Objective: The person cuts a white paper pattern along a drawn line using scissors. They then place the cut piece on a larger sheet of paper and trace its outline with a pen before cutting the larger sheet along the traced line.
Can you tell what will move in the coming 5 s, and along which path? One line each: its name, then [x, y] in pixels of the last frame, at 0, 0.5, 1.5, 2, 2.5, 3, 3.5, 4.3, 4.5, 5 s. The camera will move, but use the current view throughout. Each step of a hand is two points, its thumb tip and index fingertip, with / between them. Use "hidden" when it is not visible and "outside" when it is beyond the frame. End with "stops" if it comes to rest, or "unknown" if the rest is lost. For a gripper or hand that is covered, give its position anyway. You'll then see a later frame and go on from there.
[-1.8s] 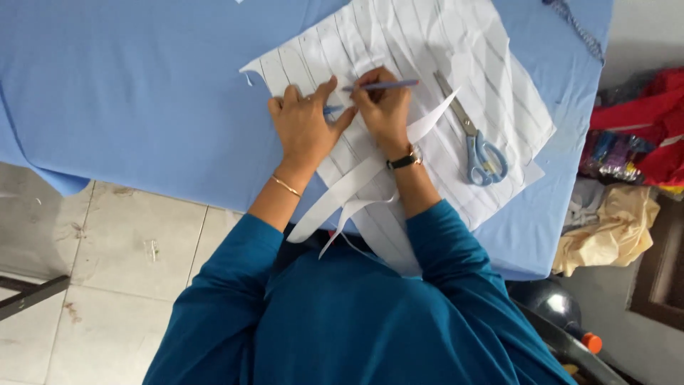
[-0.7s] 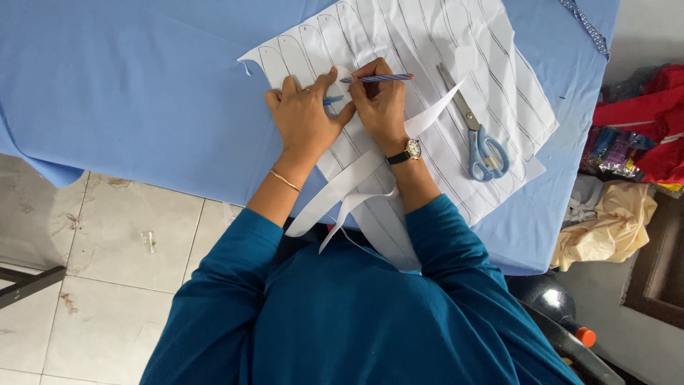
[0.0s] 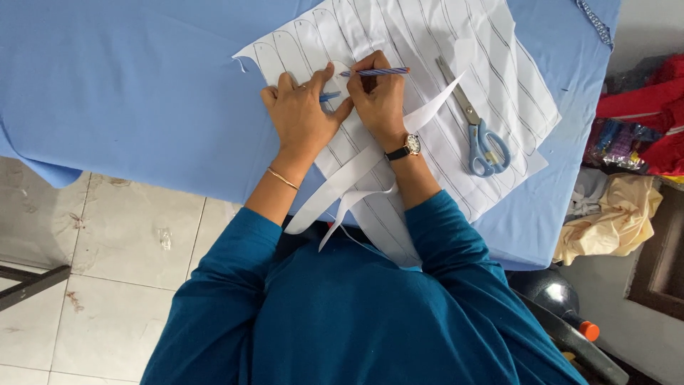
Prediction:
blue striped pen: [375, 72] [375, 71] [376, 73] [373, 73] [409, 65] [477, 121] [440, 121] [419, 153] [426, 157] [466, 122]
blue pen cap: [329, 96] [329, 95] [330, 96] [329, 96] [328, 97] [326, 97] [314, 96] [364, 142] [368, 145] [371, 155]
white cut pattern strip: [392, 186] [393, 186] [394, 185] [395, 185] [404, 157] [404, 157] [419, 163] [415, 188] [398, 192] [383, 195]
white cut pattern strip: [366, 159] [366, 159] [366, 159] [366, 159] [366, 159] [389, 145] [400, 147] [393, 159] [399, 176] [404, 175]
left hand: [353, 95]/[329, 70] [352, 96]/[329, 70] [353, 97]/[330, 70] [353, 98]/[329, 70] [357, 99]/[329, 70] [354, 99]/[329, 70] [323, 83]/[333, 79] [376, 127]/[385, 110] [380, 132]/[393, 114] [378, 145]/[402, 125]
right hand: [355, 76]/[357, 74] [354, 75]/[357, 74] [355, 76]/[356, 75] [354, 76]/[354, 77] [380, 62]/[385, 61] [469, 103]/[467, 99] [417, 111]/[439, 99] [410, 145]/[400, 139] [414, 153]/[407, 149] [454, 99]/[432, 93]

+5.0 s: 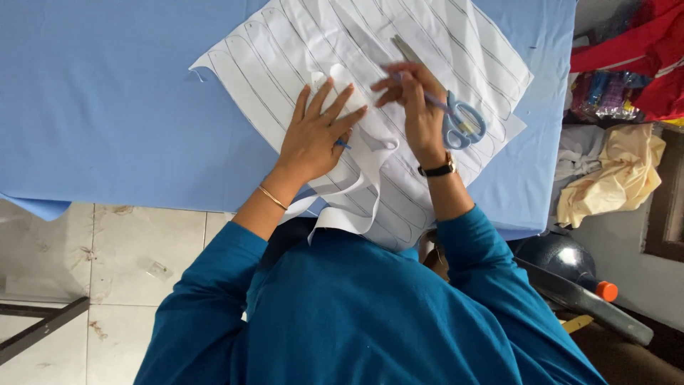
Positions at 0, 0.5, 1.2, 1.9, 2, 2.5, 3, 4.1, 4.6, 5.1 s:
blue striped pen: [423, 94] [381, 75] [368, 77] [371, 79] [373, 77] [371, 78] [373, 76] [406, 165] [393, 178] [413, 183]
blue pen cap: [342, 143] [339, 143] [340, 142] [341, 142] [340, 142] [342, 142] [342, 141] [339, 165] [347, 186] [375, 197]
white cut pattern strip: [358, 176] [358, 176] [358, 176] [358, 176] [358, 176] [358, 176] [358, 176] [358, 176] [358, 176] [368, 158]
white cut pattern strip: [374, 158] [363, 159] [363, 158] [364, 158] [364, 158] [364, 158] [365, 157] [390, 154] [390, 154] [399, 157]
left hand: [347, 133]/[366, 109] [346, 131]/[364, 111] [346, 133]/[359, 117] [347, 132]/[357, 120] [348, 131]/[360, 119] [344, 134]/[358, 119] [345, 133]/[358, 118] [325, 162]/[335, 155] [327, 182]/[339, 169] [367, 189]/[364, 163]
right hand: [406, 73]/[386, 71] [364, 72]/[361, 72] [353, 77]/[351, 75] [358, 83]/[354, 80] [359, 78]/[355, 75] [357, 80]/[352, 77] [358, 78]/[354, 75] [377, 157]/[369, 160] [358, 173]/[360, 178] [374, 181]/[374, 185]

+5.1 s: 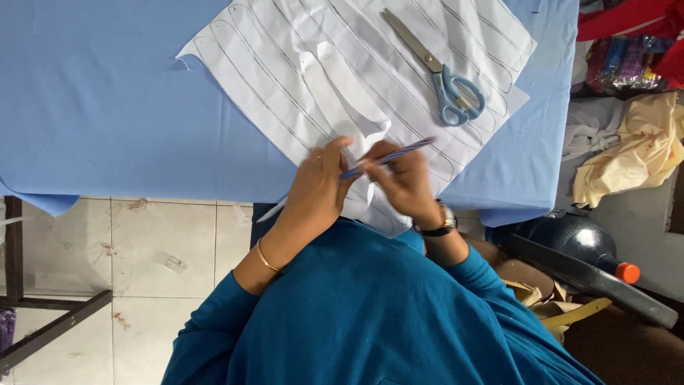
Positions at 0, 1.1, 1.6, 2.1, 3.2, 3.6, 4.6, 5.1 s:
blue striped pen: [390, 157] [446, 110] [444, 104] [468, 92] [6, 21] [15, 30] stops
blue pen cap: [351, 173] [405, 123] [403, 117] [433, 119] outside [1, 66] stops
blue-handled scissors: [437, 68] [437, 68] [437, 68] [437, 68] [437, 68] [436, 69] [421, 150] [471, 167]
large white sheet with traced outlines: [374, 77] [374, 77] [374, 77] [374, 77] [374, 77] [360, 81] [359, 84] [361, 68]
white cut pattern strip: [344, 134] outside outside outside stops
white cut pattern strip: [374, 130] [9, 6] outside outside stops
left hand: [356, 171]/[351, 144] [11, 48]/outside outside [32, 30]/[41, 8] [37, 62]/outside [322, 174]/[296, 174] [383, 211]/[366, 227] [367, 148]/[370, 143]
right hand: [360, 162]/[361, 166] [436, 103]/[434, 115] [435, 106]/[433, 118] [448, 106]/[434, 125] [439, 121]/[437, 116] [443, 102]/[453, 82] [445, 195]/[430, 181] [462, 217]/[449, 195]

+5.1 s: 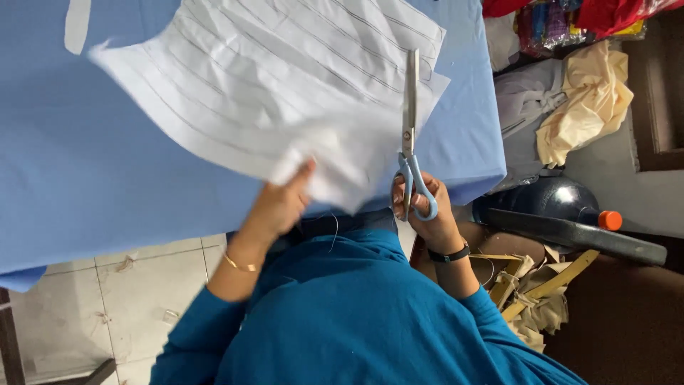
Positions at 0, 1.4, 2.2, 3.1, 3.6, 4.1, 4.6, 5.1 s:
blue-handled scissors: [408, 148] [350, 182] [330, 160] [335, 148] stops
large white sheet with traced outlines: [289, 80] [323, 44] [226, 14] [237, 29] [240, 34] [242, 35] stops
left hand: [299, 151]/[306, 147] [299, 113]/[304, 93] [262, 71]/[285, 64] [281, 84]/[291, 69] [283, 91]/[288, 75] [288, 95]/[289, 78] stops
right hand: [411, 197]/[398, 180] [359, 246]/[352, 219] [331, 232]/[330, 196] [321, 207]/[331, 191] [320, 211]/[329, 194] stops

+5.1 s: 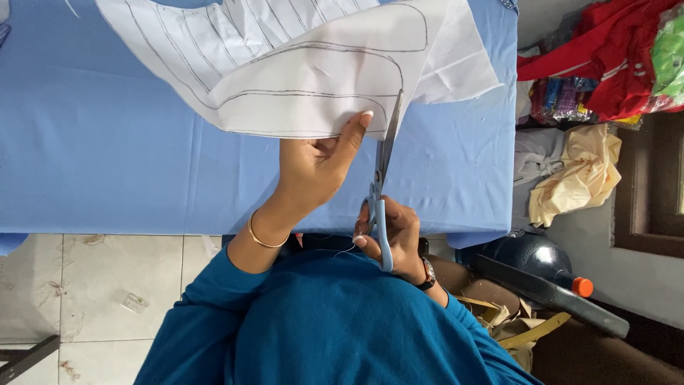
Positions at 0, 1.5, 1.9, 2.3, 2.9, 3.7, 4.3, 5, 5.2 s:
blue-handled scissors: [377, 184] [374, 189] [375, 192] [374, 197] [374, 200] [378, 209] [382, 216] [378, 221] [378, 222]
large white sheet with traced outlines: [312, 53] [300, 61] [298, 63] [296, 65] [296, 68] [294, 75] [294, 85] [292, 91] [292, 91]
left hand: [354, 130]/[355, 114] [351, 136]/[341, 95] [349, 141]/[339, 99] [349, 146]/[341, 104] [348, 154]/[345, 117] [337, 168]/[337, 133] [326, 173]/[327, 141] [319, 182]/[322, 153] [315, 184]/[318, 157]
right hand: [353, 239]/[361, 225] [351, 236]/[360, 235] [355, 240]/[364, 240] [355, 240]/[365, 242] [357, 244]/[368, 246] [371, 253]/[381, 257] [380, 260]/[391, 261] [376, 266]/[389, 269] [378, 265]/[390, 268]

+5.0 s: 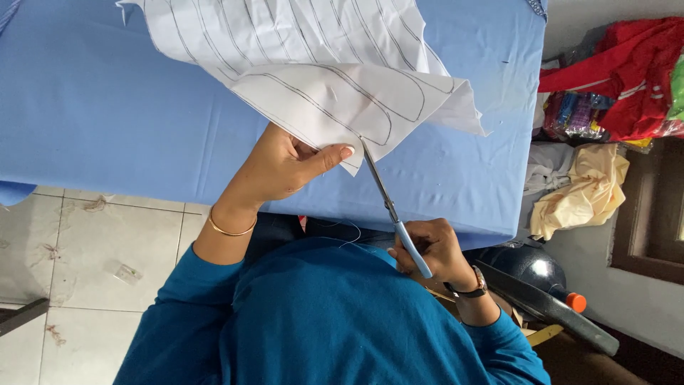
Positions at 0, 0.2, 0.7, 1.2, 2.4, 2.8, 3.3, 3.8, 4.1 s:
blue-handled scissors: [391, 207] [391, 208] [391, 212] [389, 217] [365, 214] stops
large white sheet with traced outlines: [324, 64] [323, 64] [325, 69] [328, 77] [343, 85] [341, 86] [341, 86] [345, 85] [349, 87]
left hand: [339, 160]/[346, 131] [335, 162]/[341, 135] [328, 167]/[336, 141] [330, 175]/[337, 151] [307, 140]/[287, 88] [308, 156]/[290, 85] [319, 165]/[295, 88] [322, 165]/[292, 88] [326, 170]/[294, 95]
right hand: [385, 252]/[398, 257] [387, 251]/[398, 255] [389, 259]/[402, 261] [387, 264]/[398, 265] [365, 257]/[381, 260] stops

